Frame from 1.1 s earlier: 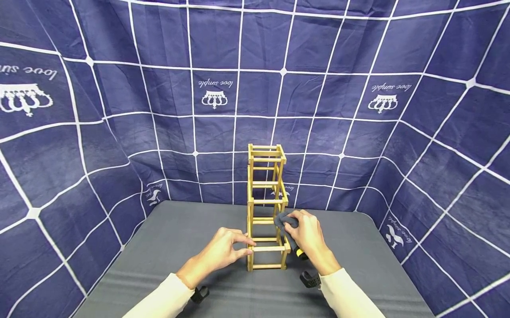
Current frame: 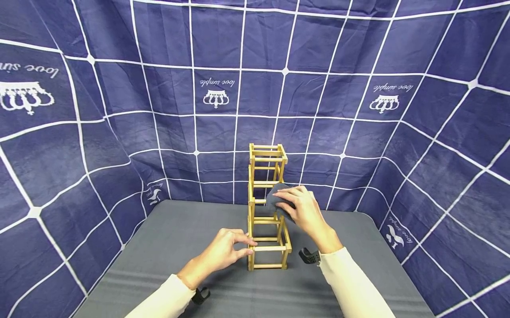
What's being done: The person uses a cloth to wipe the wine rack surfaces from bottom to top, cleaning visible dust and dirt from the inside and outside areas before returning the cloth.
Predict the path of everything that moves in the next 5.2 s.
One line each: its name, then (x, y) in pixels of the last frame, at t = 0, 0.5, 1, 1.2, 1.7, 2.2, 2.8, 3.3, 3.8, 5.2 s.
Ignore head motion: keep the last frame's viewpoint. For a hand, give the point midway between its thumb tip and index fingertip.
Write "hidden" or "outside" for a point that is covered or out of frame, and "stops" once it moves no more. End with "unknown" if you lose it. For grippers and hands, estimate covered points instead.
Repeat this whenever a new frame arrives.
dark gray cleaning cloth: (277, 198) (261, 204) (262, 204) (263, 203) (277, 199) (290, 191) (283, 192) (285, 192) (276, 190) (254, 193)
right hand: (274, 201) (256, 202) (257, 206) (260, 204) (274, 202) (288, 191) (280, 190) (281, 190) (272, 187) (250, 193)

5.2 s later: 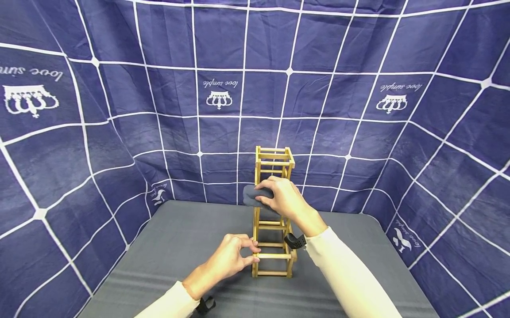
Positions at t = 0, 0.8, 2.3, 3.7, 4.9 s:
dark gray cleaning cloth: (257, 195) (262, 187) (266, 166) (291, 176) (321, 209)
left hand: (257, 260) (257, 260) (257, 260) (256, 261) (296, 257)
right hand: (253, 195) (259, 185) (266, 162) (290, 174) (319, 205)

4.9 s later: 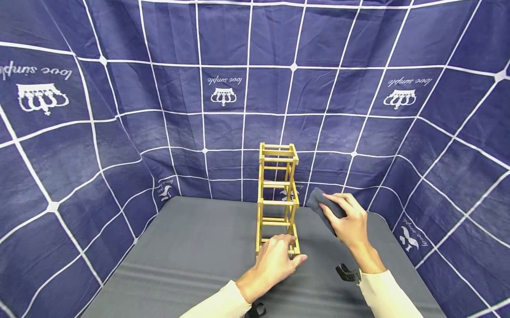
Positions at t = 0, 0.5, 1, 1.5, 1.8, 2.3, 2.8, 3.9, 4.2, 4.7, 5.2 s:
stepped wooden wine rack: (277, 206) (276, 206) (277, 206) (284, 205) (291, 205) (297, 208) stops
dark gray cleaning cloth: (324, 207) (330, 225) (328, 237) (325, 241) (319, 243) (306, 249) (291, 251) (251, 257) (272, 258) (306, 256) (288, 256)
left hand: (298, 253) (294, 250) (280, 254) (264, 251) (256, 247) (248, 238) (246, 234) stops
right hand: (322, 202) (327, 220) (325, 233) (322, 239) (316, 243) (302, 248) (286, 253) (248, 256) (270, 257) (305, 257) (285, 257)

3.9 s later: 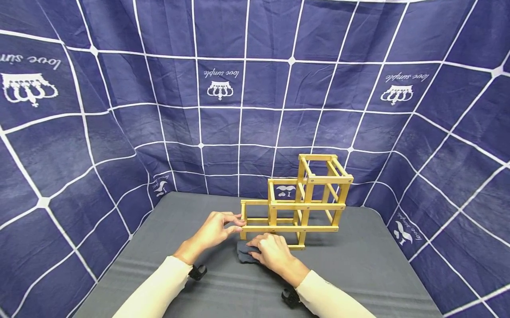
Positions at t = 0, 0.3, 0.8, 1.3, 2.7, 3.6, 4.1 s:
dark gray cleaning cloth: (248, 253) (269, 253) (303, 251) (284, 251) (247, 256) (245, 246) (245, 249)
right hand: (245, 252) (267, 252) (302, 252) (282, 252) (241, 259) (242, 246) (242, 249)

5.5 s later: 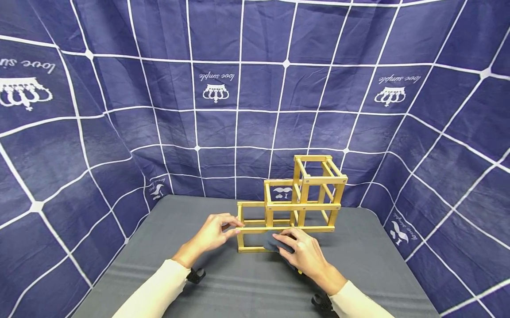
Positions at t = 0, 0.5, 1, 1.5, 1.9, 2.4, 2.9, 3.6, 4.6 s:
dark gray cleaning cloth: (277, 243) (273, 248) (273, 250) (275, 245) (287, 244) (301, 241) (300, 251) (303, 243) (284, 238)
right hand: (273, 245) (271, 250) (270, 249) (273, 246) (285, 248) (301, 246) (300, 254) (303, 244) (280, 241)

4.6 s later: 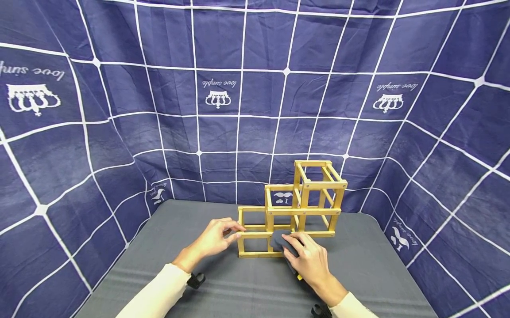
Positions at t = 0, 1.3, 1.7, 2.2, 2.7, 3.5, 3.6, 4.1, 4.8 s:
dark gray cleaning cloth: (284, 242) (258, 243) (295, 242) (336, 241) (338, 240) (282, 225) (277, 225) (272, 228) (272, 230)
right hand: (281, 245) (258, 243) (291, 242) (336, 241) (339, 240) (277, 229) (274, 227) (269, 228) (269, 232)

